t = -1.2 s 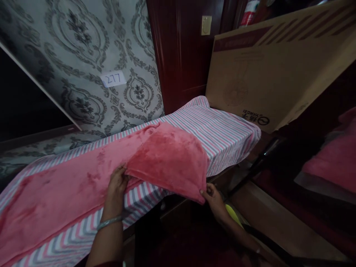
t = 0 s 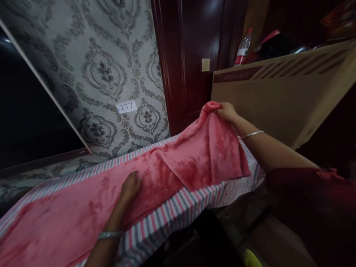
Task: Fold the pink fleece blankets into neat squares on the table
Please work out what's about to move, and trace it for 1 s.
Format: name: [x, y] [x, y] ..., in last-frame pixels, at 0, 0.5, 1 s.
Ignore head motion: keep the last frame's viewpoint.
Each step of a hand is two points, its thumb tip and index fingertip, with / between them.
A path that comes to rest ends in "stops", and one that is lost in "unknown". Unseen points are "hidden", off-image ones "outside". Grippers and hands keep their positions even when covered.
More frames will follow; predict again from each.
pink fleece blanket: [136, 185] [147, 173] [163, 159]
left hand: [140, 178]/[139, 172] [137, 171]/[134, 167] [133, 154]/[132, 157]
right hand: [213, 112]/[212, 111] [227, 94]/[228, 93] [235, 75]/[235, 74]

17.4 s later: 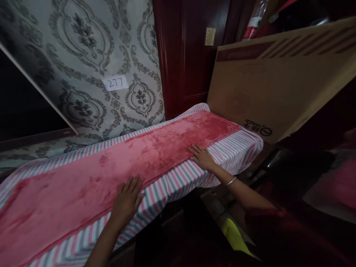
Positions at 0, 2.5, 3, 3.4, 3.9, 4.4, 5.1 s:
pink fleece blanket: [131, 163] [167, 152] [171, 148] [172, 147] [169, 147] [175, 146] [177, 145]
left hand: [142, 194]/[143, 181] [97, 166]/[95, 164] [133, 176]/[134, 172] [133, 183]/[135, 175] [131, 180]/[134, 172] [149, 178]/[152, 168] [156, 178]/[159, 167]

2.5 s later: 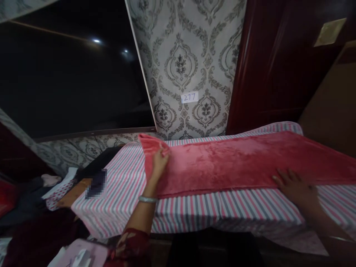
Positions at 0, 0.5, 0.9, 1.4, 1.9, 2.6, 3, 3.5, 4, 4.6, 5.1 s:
pink fleece blanket: [228, 165] [233, 162] [235, 160] [230, 160] [237, 161] [240, 161] [238, 161] [238, 161] [239, 161] [238, 162] [232, 162]
left hand: [167, 154]/[166, 153] [189, 174]/[191, 171] [188, 179]/[191, 174] [188, 177]/[191, 170] [202, 182]/[207, 174] [209, 185]/[214, 176] [179, 159]/[175, 152] [180, 171]/[175, 161] [167, 173]/[161, 166] [170, 179]/[160, 170] [166, 183]/[152, 175]

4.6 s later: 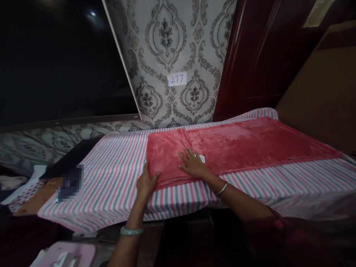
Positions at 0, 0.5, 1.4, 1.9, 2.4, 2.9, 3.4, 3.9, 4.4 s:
pink fleece blanket: [225, 148] [220, 149] [201, 141] [196, 152] [200, 151] stops
left hand: [157, 171]/[146, 162] [153, 176]/[137, 169] [136, 160]/[121, 148] [111, 181]/[99, 177] [149, 169]/[148, 160] [133, 141]/[132, 137] [136, 145]/[134, 141] stops
right hand: [178, 166]/[179, 153] [159, 150]/[149, 148] [141, 117]/[137, 118] [139, 155]/[133, 150] [152, 137]/[151, 131] [154, 135]/[153, 130] [159, 136]/[158, 135] [146, 146]/[152, 139] [146, 146]/[152, 140]

